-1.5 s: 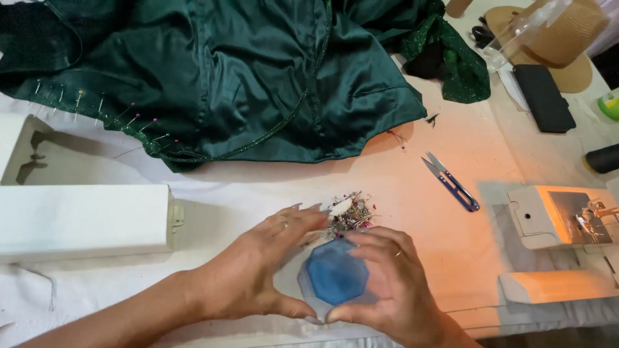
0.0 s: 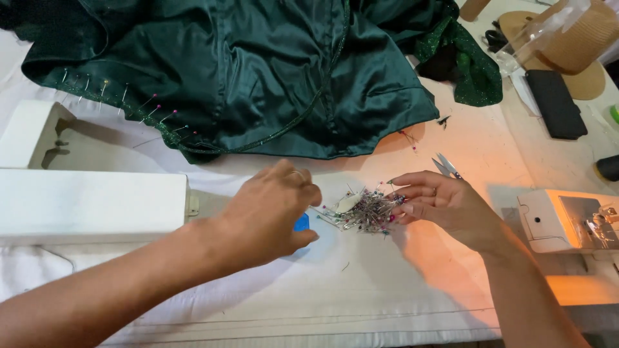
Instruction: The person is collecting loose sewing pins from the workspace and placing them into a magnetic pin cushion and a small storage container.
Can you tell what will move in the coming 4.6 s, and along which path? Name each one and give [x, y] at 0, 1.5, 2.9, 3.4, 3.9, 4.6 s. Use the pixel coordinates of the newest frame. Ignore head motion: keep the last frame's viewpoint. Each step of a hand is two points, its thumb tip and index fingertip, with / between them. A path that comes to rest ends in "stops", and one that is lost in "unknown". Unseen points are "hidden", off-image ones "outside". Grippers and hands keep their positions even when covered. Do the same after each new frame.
bunch of sewing pins: [368, 211] [390, 208] [386, 212] [399, 216] stops
left hand: [311, 237]/[312, 209] [299, 206]/[301, 212] [347, 212]/[347, 187] [348, 192]/[347, 189] [333, 178]/[345, 173] [371, 207]/[369, 201]
right hand: [408, 206]/[395, 184] [428, 205]/[418, 201] [392, 225]/[387, 218] [418, 205]/[414, 195] [405, 242]/[407, 205] [409, 230]/[402, 219]

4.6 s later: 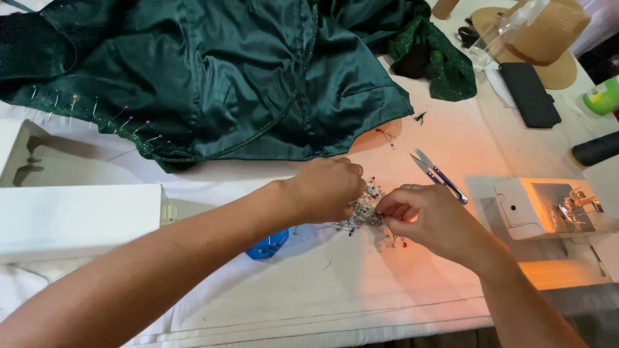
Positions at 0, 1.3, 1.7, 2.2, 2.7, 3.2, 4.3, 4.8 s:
bunch of sewing pins: [368, 209] [384, 215] [393, 213] [406, 210] [372, 213] [355, 220] [356, 226] [356, 226]
left hand: [349, 204]/[347, 198] [333, 184]/[342, 189] [343, 164]/[348, 165] [407, 173]/[413, 175] [340, 142]/[350, 182] [330, 141]/[356, 186] [341, 186]/[340, 198] [321, 228]/[337, 231]
right hand: [385, 223]/[378, 213] [406, 209]/[399, 198] [418, 207]/[412, 197] [426, 213]/[420, 199] [381, 200]/[376, 182] [373, 197]/[366, 180] [365, 254]/[365, 252] [353, 246]/[361, 244]

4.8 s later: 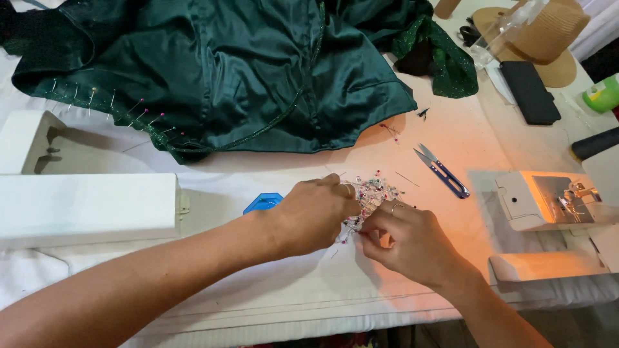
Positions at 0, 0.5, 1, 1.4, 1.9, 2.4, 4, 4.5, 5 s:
white lidded sewing accessory box: [84, 196] [84, 196] [84, 196] [84, 196] [84, 196] [84, 196] hidden hidden [121, 216]
left hand: [329, 220]/[345, 223] [356, 202]/[366, 209] [350, 196]/[372, 171] [354, 187]/[351, 194] [354, 208]/[347, 215] [361, 205]/[362, 215] unknown
right hand: [360, 237]/[368, 235] [380, 212]/[376, 205] [376, 200]/[373, 193] [382, 200]/[381, 189] [372, 215]/[369, 212] [376, 216]/[374, 199] [156, 218]/[164, 240] [270, 218]/[264, 216] [404, 211]/[401, 203]

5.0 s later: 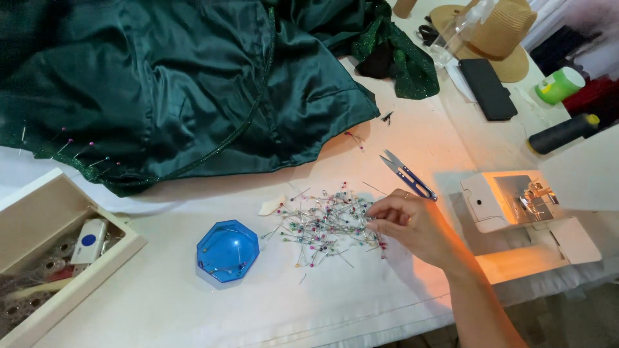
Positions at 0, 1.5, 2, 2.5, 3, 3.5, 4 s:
bunch of sewing pins: [331, 222] [331, 222] [331, 222] [331, 222] [331, 222] [335, 210] [328, 219]
left hand: [112, 299]/[88, 225] [218, 306]/[198, 254] [219, 303]/[209, 275] [217, 296]/[213, 280] [264, 315]/[255, 282] [367, 304]/[357, 231] [337, 327]/[327, 259]
right hand: [370, 226]/[367, 217] [345, 201]/[344, 202] [224, 228]/[225, 219] outside [366, 217]/[359, 216] [373, 218]/[366, 217] [363, 219]/[364, 210]

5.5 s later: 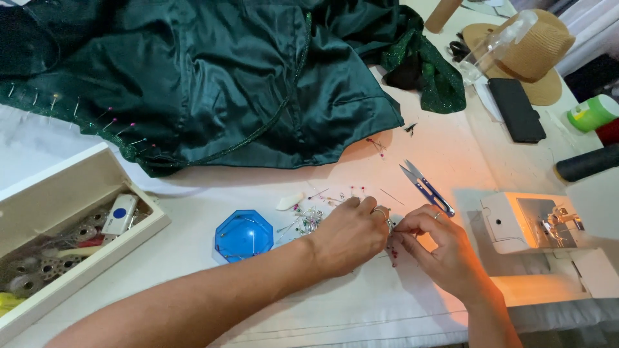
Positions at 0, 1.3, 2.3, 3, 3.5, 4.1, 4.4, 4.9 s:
left hand: [364, 234]/[370, 240] [234, 309]/[225, 293] [224, 330]/[229, 304] [225, 332]/[231, 305] [216, 326]/[229, 303] stops
right hand: [403, 236]/[399, 235] [384, 233]/[382, 234] [360, 214]/[352, 204] [370, 216]/[367, 217] [355, 219]/[358, 212] [366, 209]/[363, 209] [363, 217]/[364, 213] [361, 211]/[362, 210]

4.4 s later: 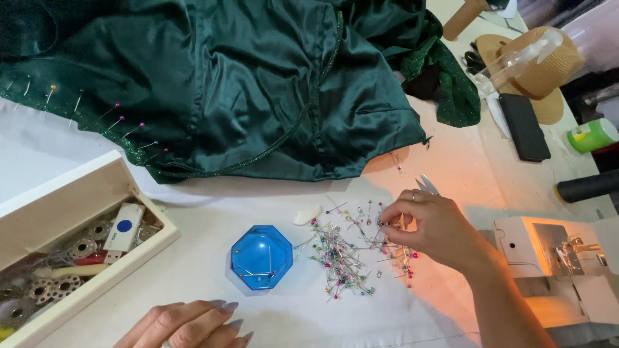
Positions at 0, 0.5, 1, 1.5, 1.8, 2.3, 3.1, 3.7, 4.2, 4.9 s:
left hand: outside/[246, 325] outside/[247, 324] outside/[248, 325] outside/[247, 326] [271, 343]/[255, 328] [354, 232]/[359, 220] [354, 206]/[360, 202] [363, 212]/[370, 216] [367, 211]/[372, 215] [398, 344]/[383, 335]
right hand: [384, 231]/[383, 226] [382, 224]/[382, 224] [393, 286]/[388, 282] [375, 245]/[375, 246] [386, 241]/[385, 241] [383, 246]/[376, 234] [400, 281]/[394, 273] [377, 233]/[377, 225] [400, 303]/[390, 298] [344, 239]/[339, 229]

